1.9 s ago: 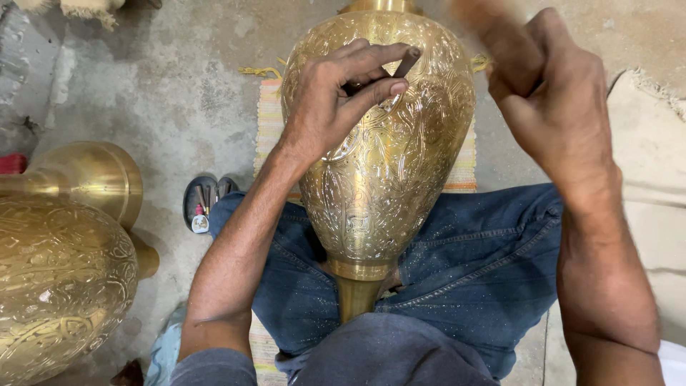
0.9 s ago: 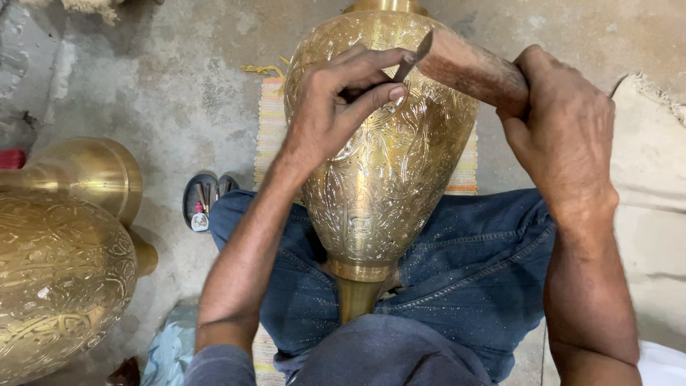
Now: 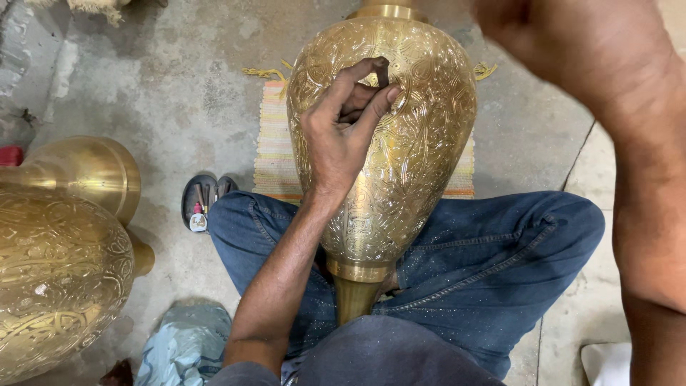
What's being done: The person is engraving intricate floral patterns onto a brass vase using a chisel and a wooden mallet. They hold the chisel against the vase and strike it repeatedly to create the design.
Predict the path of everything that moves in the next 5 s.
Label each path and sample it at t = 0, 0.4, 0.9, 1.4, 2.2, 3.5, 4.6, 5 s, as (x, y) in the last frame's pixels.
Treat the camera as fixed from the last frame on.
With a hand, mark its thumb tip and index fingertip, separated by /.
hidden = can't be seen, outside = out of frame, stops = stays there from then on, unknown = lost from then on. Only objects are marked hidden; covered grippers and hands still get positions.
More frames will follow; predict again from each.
small metal chisel: (383, 75) (384, 73) (384, 73) (386, 73) (389, 73) (392, 82) stops
wooden mallet stick: (488, 11) (487, 16) (488, 23) (500, 27) (454, 31) (468, 54) (501, 44) (473, 50)
left hand: (391, 94)/(375, 65) (390, 93)/(375, 64) (389, 96)/(377, 66) (392, 97)/(381, 65) (393, 96)/(383, 66) (397, 102)/(388, 71) stops
right hand: (493, 17)/(511, 17) (495, 35)/(510, 34) (480, 43)/(501, 48) (481, 49)/(520, 57) (491, 51)/(500, 47) (484, 57)/(504, 52) (475, 70)/(501, 62) (493, 64)/(501, 53)

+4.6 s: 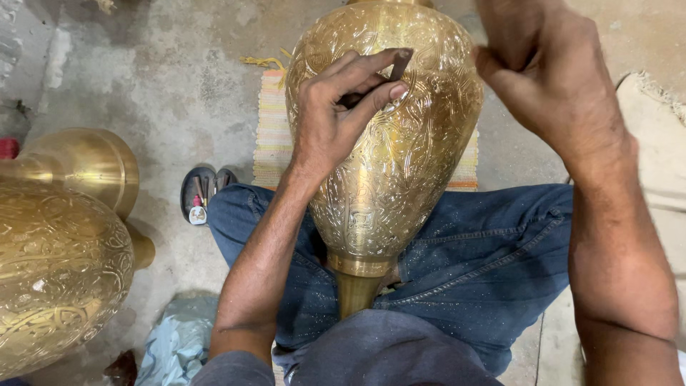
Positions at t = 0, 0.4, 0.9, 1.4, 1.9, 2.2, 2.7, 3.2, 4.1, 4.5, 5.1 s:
wooden mallet stick: (510, 30) (480, 36) (488, 39) (586, 22) (482, 38) (485, 52) (483, 53) (528, 26) (480, 52) (524, 27) (485, 51)
right hand: (482, 57)/(509, 49) (500, 51)/(510, 40) (511, 55)/(525, 41) (542, 32)/(547, 65) (506, 57)/(515, 44) (516, 59)/(530, 53) (508, 67)/(524, 56) (500, 46)/(530, 29) (501, 62)/(518, 49) (490, 65)/(522, 58) (503, 62)/(526, 50)

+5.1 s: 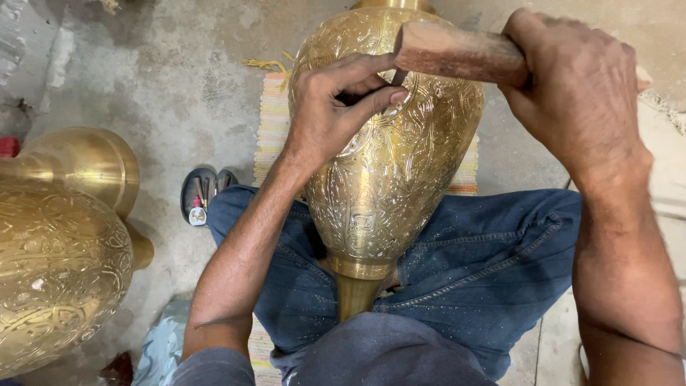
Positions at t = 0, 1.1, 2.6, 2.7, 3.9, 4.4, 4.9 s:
wooden mallet stick: (485, 58) (483, 33) (495, 36) (470, 60) (466, 63) (544, 50) (498, 43)
left hand: (399, 97)/(396, 60) (385, 101)/(378, 65) (390, 102)/(386, 66) (391, 102)/(387, 66) (392, 101)/(390, 65) stops
right hand: (503, 68)/(525, 57) (510, 49)/(519, 32) (489, 62)/(502, 34) (491, 62)/(508, 56) (487, 80)/(502, 66) (499, 71)/(506, 61) (501, 60)/(507, 47)

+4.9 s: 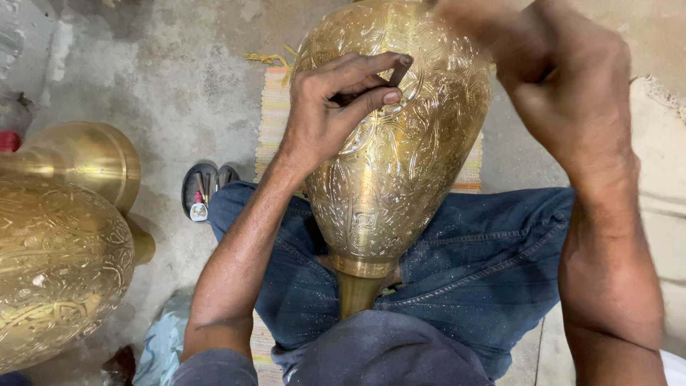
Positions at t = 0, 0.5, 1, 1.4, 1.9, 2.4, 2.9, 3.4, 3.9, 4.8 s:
small metal chisel: (398, 73) (399, 76) (401, 95) (381, 87) (371, 86) (377, 94) (385, 94) (392, 84) stops
wooden mallet stick: (506, 38) (513, 47) (470, 67) (456, 70) (448, 77) (431, 73) (444, 80) (491, 45) (484, 58) (517, 64)
left hand: (396, 96)/(397, 58) (394, 101)/(394, 60) (392, 120)/(393, 91) (385, 104)/(376, 73) (376, 103)/(369, 73) (378, 112)/(375, 83) (382, 110)/(381, 80) (391, 108)/(393, 72) stops
right hand: (509, 55)/(516, 41) (495, 67)/(524, 63) (492, 101)/(503, 68) (427, 115)/(456, 79) (419, 115)/(450, 71) (410, 113)/(440, 82) (422, 123)/(449, 97) (502, 62)/(513, 21) (508, 72)/(514, 49) (497, 83)/(528, 82)

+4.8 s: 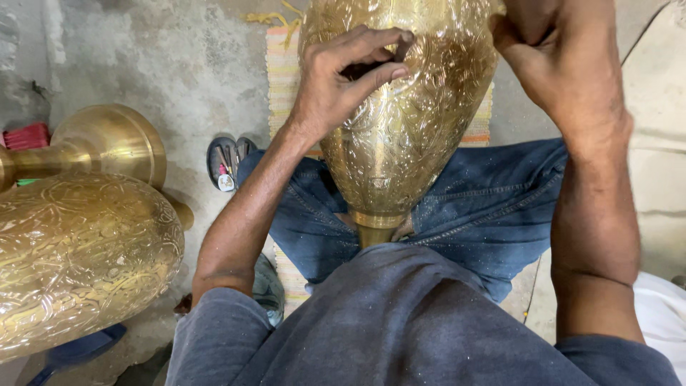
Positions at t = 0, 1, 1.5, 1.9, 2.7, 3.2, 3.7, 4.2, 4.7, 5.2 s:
wooden mallet stick: (531, 16) (551, 18) (534, 24) (493, 26) (494, 23) (487, 27) (482, 29) (566, 13) (488, 27) (505, 29)
right hand: (508, 38)/(540, 36) (534, 47)/(542, 30) (511, 44)/(541, 47) (517, 38)/(532, 28) (521, 40)/(533, 25) (530, 46)/(539, 31) (528, 46)/(536, 32) (549, 20)/(560, 12) (522, 36)/(528, 29) (525, 57)/(529, 26)

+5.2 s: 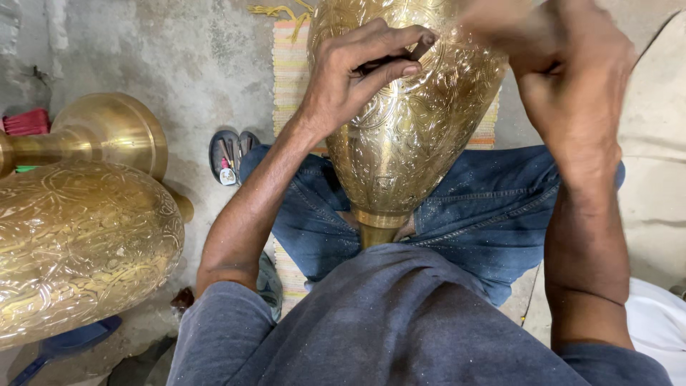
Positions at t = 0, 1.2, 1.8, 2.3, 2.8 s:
small metal chisel: (420, 48) (324, 50) (373, 44) (359, 24) (295, 35)
wooden mallet stick: (517, 32) (495, 35) (497, 16) (495, 16) (504, 15)
left hand: (413, 71)/(420, 32) (329, 70)/(316, 42) (383, 58)/(368, 31) (370, 37)/(355, 7) (299, 2)/(309, 5)
right hand: (535, 61)/(542, 31) (506, 65)/(515, 48) (462, 50)/(506, 2) (461, 54)/(501, 6) (466, 45)/outside

